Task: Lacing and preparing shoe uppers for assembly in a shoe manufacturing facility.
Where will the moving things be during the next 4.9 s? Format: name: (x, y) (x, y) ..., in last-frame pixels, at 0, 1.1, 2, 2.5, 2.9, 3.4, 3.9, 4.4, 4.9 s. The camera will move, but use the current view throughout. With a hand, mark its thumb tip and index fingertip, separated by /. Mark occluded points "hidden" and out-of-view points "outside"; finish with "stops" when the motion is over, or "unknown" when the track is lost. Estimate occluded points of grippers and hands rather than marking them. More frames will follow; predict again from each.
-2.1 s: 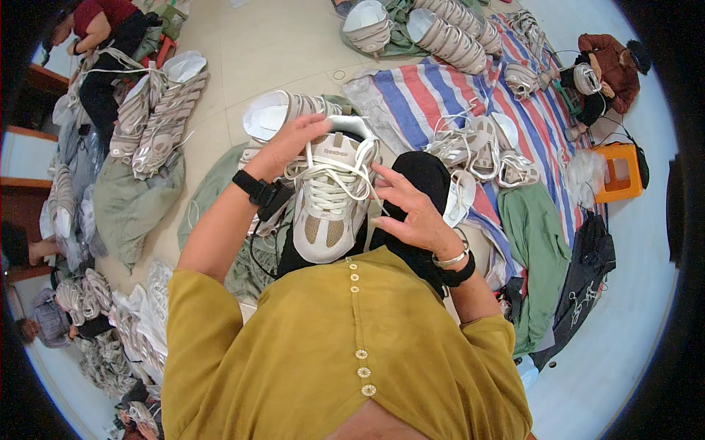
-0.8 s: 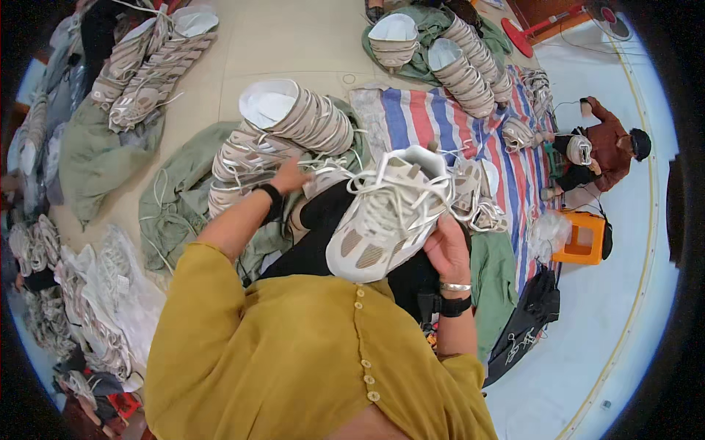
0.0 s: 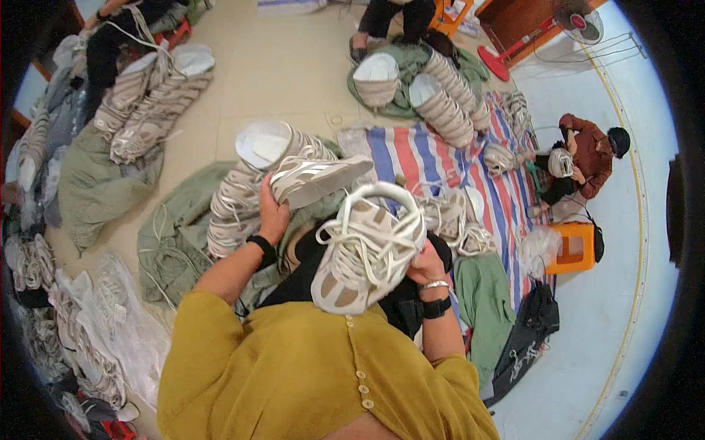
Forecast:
laced beige shoe upper: (367, 249) (386, 285) (399, 279) (415, 223) (374, 211) (332, 201) (214, 228) (170, 246) (191, 261)
laced beige shoe upper: (317, 178) (386, 210) (381, 251) (363, 217) hidden hidden hidden hidden hidden
left hand: (283, 200)/(273, 172) (341, 167)/(353, 155) (342, 198)/(364, 175) (344, 209)/(352, 168) (313, 248)/(321, 206) (329, 284)/(333, 251) (224, 231)/(220, 232) (202, 264)/(188, 265) (218, 279)/(205, 278)
right hand: (414, 259)/(399, 228) (437, 232)/(423, 213) (408, 282)/(400, 229) (402, 287)/(397, 264) (363, 269)/(349, 251) (366, 282)/(362, 265) (409, 257)/(411, 240) (414, 254)/(413, 239) (416, 257)/(416, 241)

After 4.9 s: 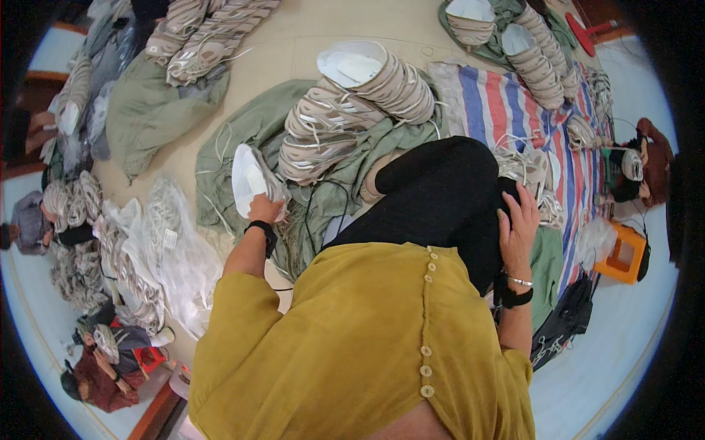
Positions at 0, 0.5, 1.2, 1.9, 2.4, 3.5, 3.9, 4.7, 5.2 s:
laced beige shoe upper: (254, 183) (224, 162) (236, 152) (293, 55) (319, 47) (344, 53) (358, 68) (349, 66) (353, 48)
stack of nested beige shoe uppers: (380, 80) (380, 80) (380, 80) (380, 80) (380, 80) (417, 85) (425, 95) (412, 88) (413, 72)
left hand: (283, 203)/(268, 202) (261, 170)/(245, 175) (264, 180)/(252, 178) (329, 85)/(309, 84) (359, 56)/(339, 54) (380, 81)/(367, 79) (393, 89)/(381, 90) (366, 102)/(352, 90) (367, 79)/(358, 55)
right hand: (506, 212)/(509, 194) (500, 212)/(504, 192) (501, 211)/(505, 192) (504, 220)/(511, 203) (510, 236)/(518, 219) stops

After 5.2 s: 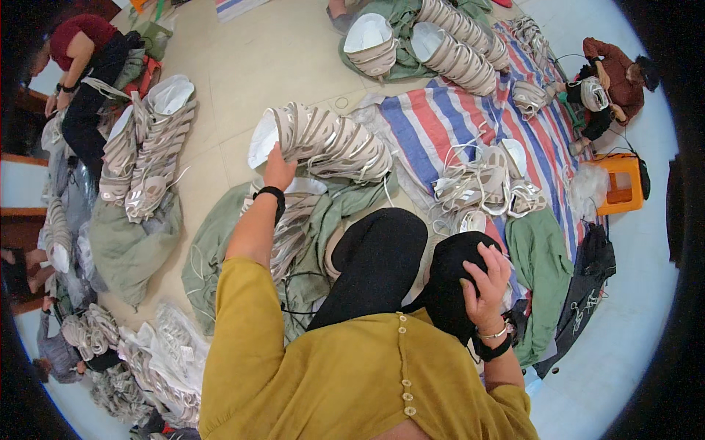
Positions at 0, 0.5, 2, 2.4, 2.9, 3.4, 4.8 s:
stack of nested beige shoe uppers: (329, 142) (333, 139) (308, 173) stops
left hand: (295, 163)/(277, 142) (294, 149)/(280, 134) (355, 209)/(341, 172) (354, 265)/(365, 246) (357, 262)/(363, 255) (356, 260)/(363, 254) (368, 257)/(372, 252)
right hand: (466, 281)/(470, 264) (464, 283)/(467, 265) (448, 255)/(447, 243) (432, 234)/(431, 223) (434, 224)/(432, 215) (433, 226)/(431, 218) unknown

